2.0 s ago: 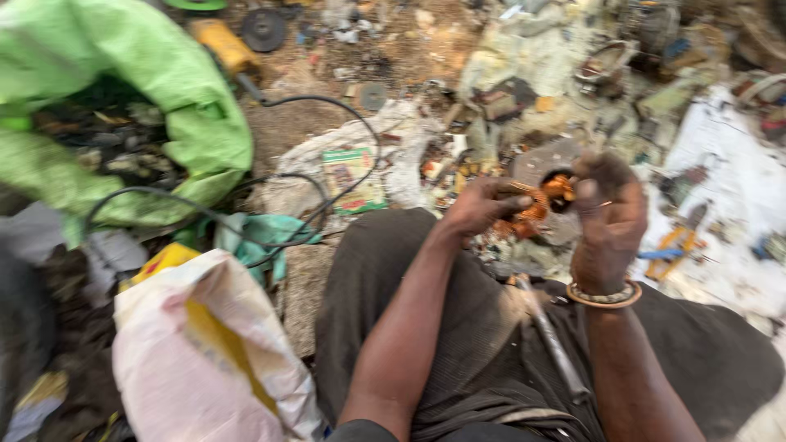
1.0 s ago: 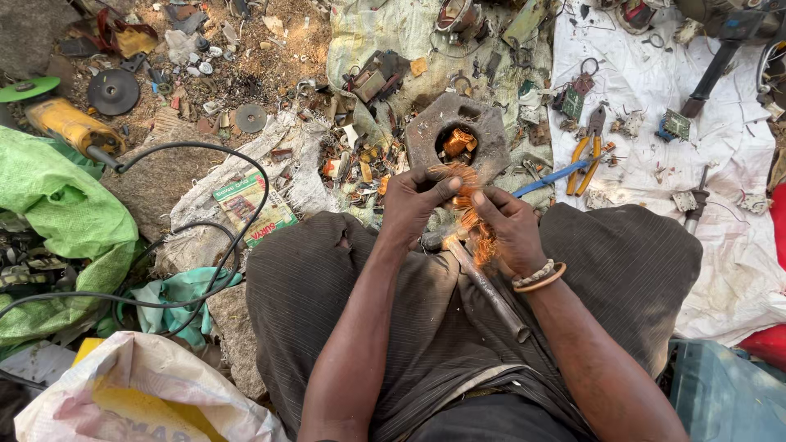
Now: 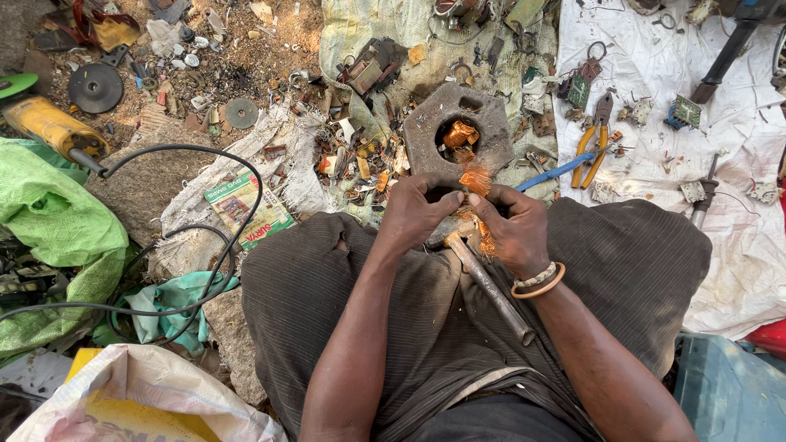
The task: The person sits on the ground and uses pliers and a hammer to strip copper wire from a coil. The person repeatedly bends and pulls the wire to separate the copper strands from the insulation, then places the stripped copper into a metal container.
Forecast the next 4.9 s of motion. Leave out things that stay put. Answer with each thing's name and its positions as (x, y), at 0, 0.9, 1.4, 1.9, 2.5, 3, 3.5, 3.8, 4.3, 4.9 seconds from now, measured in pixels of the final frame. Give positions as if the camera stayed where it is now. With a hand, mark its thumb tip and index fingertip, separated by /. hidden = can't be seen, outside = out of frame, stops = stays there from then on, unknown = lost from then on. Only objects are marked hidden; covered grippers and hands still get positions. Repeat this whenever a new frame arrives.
copper wire coil: (476, 206) (488, 207) (476, 209) (473, 210) (473, 205) (474, 197) (465, 199) (461, 198) (465, 191) (474, 205)
left hand: (460, 196)/(458, 185) (448, 179)/(459, 180) (471, 193)/(469, 176) (473, 195)/(470, 180) (456, 183)/(454, 169) (449, 169)/(447, 179) (451, 175)/(451, 178) (446, 169)/(450, 182) (445, 169)/(430, 153) (479, 194)/(475, 187)
right hand: (473, 201)/(473, 192) (493, 193)/(492, 186) (479, 200)/(482, 186) (477, 203)/(481, 192) (490, 199)/(484, 193) (495, 201)/(487, 183) (483, 219)/(480, 197) (480, 226)/(479, 196) (487, 207)/(498, 178) (481, 205)/(484, 191)

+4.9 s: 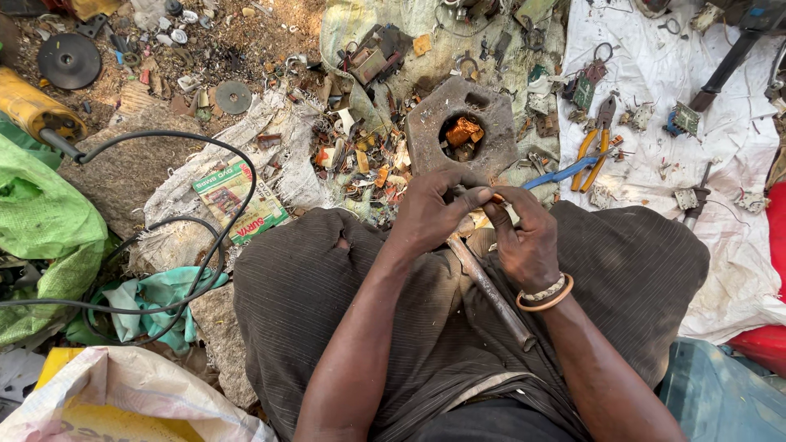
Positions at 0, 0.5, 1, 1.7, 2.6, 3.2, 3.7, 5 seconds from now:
copper wire coil: (479, 206) (478, 219) (475, 233) (483, 235) (498, 240) (483, 189) (470, 201) (432, 186)
left hand: (486, 196)/(481, 188) (480, 199)/(478, 199) (483, 207)/(479, 209) (483, 190)/(483, 199) outside (490, 205)/(483, 180) (466, 178)/(464, 170) (439, 178)/(412, 160)
right hand: (487, 207)/(489, 192) (493, 212)/(485, 204) (498, 217)/(486, 211) (512, 206)/(492, 198) (530, 213)/(515, 210) (511, 187)/(508, 177) (499, 194)/(512, 182) (474, 281)/(482, 252)

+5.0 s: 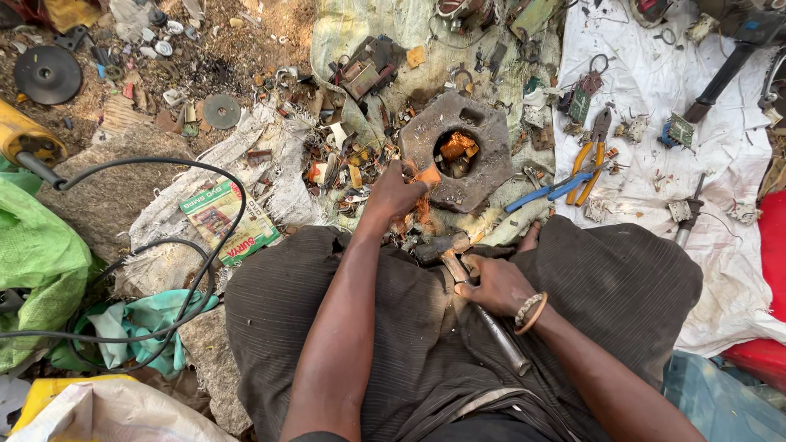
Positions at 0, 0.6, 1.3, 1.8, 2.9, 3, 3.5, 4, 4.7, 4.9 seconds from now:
copper wire coil: (421, 194) (421, 187) (417, 184) (417, 186) (468, 226) (467, 230) (464, 225) (466, 221) (468, 219) (467, 210)
metal-handled hammer: (478, 302) (493, 287) (489, 205) (489, 293) (481, 306) stops
left hand: (428, 187)/(401, 168) (415, 190)/(398, 172) (414, 188)/(386, 156) (419, 176)/(397, 164) (473, 218)/(463, 211) (472, 214)/(462, 210) (467, 205)/(461, 210) (467, 204)/(465, 205) (460, 200)/(460, 183) (464, 205)/(459, 181)
right hand: (463, 289)/(471, 258) (471, 268)/(466, 240) (481, 212)/(499, 171) (473, 268)/(471, 246) (483, 228)/(480, 211) (482, 229)/(481, 213) (486, 230)/(477, 208) (486, 226)/(477, 209) (494, 207)/(493, 199) (491, 215)/(494, 195)

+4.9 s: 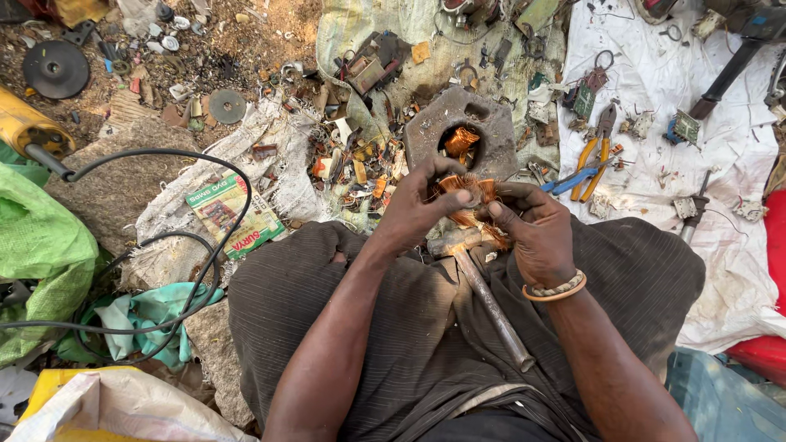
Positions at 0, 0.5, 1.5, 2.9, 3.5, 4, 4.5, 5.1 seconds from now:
copper wire coil: (472, 203) (460, 206) (471, 213) (479, 216) (480, 210) (477, 219) (469, 207) (471, 194)
left hand: (469, 197)/(463, 174) (465, 197)/(457, 183) (470, 206)/(471, 192) (487, 224)/(470, 186) (469, 196)/(469, 185) (468, 197)/(470, 194) (467, 191)/(468, 183) (462, 181)/(464, 174)
right hand: (496, 208)/(499, 188) (480, 224)/(484, 195) (508, 205)/(500, 193) (500, 208)/(494, 198) (501, 203)/(496, 195) (507, 199)/(496, 193) (487, 206)/(497, 195) (511, 210)/(507, 199)

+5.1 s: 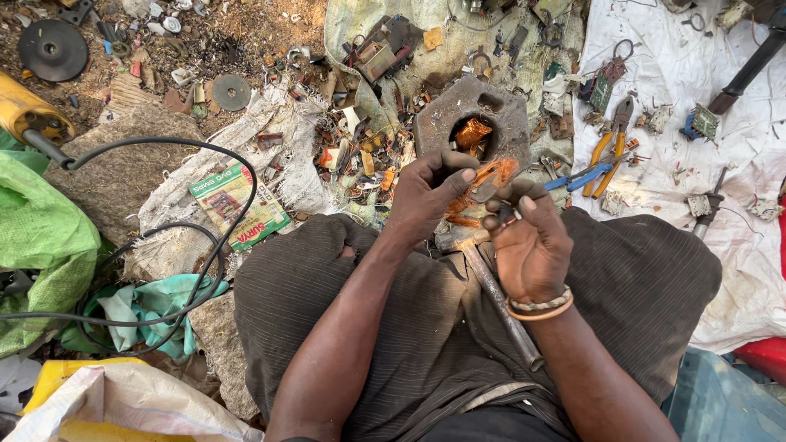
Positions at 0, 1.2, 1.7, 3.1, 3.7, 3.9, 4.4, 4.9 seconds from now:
copper wire coil: (481, 187) (484, 204) (474, 191) (494, 170) (499, 165) (509, 177) (497, 195) (483, 216)
left hand: (472, 173)/(475, 166) (488, 189)/(486, 182) (482, 193)/(473, 177) (467, 172)/(468, 150) (463, 164)/(472, 135) (455, 157)/(432, 123) (488, 204)/(493, 179) (490, 195)/(491, 187)
right hand: (523, 205)/(519, 192) (508, 192)/(503, 183) (523, 184)/(499, 189) (487, 228)/(498, 186) (515, 216)/(530, 192) (520, 209)/(539, 187) (518, 220)/(533, 185) (509, 206)/(518, 192)

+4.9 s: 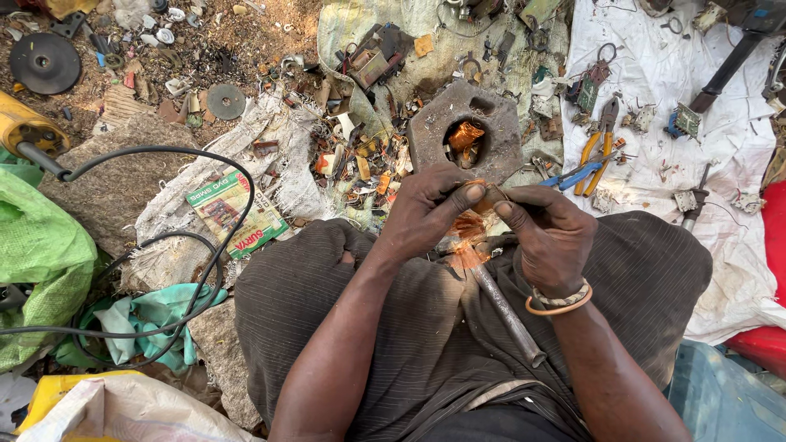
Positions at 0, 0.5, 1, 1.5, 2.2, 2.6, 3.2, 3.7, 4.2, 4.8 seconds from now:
copper wire coil: (475, 216) (460, 196) (459, 230) (461, 216) (461, 207) (461, 223) (490, 240) (483, 226) (472, 216) (477, 190)
left hand: (481, 195)/(482, 187) (453, 167)/(446, 192) (464, 175)/(468, 175) (463, 171)/(470, 165) (462, 177)/(470, 170) (429, 159)/(435, 156) (469, 221)/(490, 194) (474, 208)/(478, 195) (446, 179)/(445, 194) (473, 208)/(463, 184)
right hand: (500, 206)/(509, 191) (503, 208)/(524, 191) (498, 224)/(478, 207) (465, 219)/(476, 185) (477, 202)/(476, 179) (489, 218)/(486, 207) (503, 215)/(501, 200) (497, 229)/(499, 226) (497, 234)/(495, 234) (495, 210)/(488, 212)

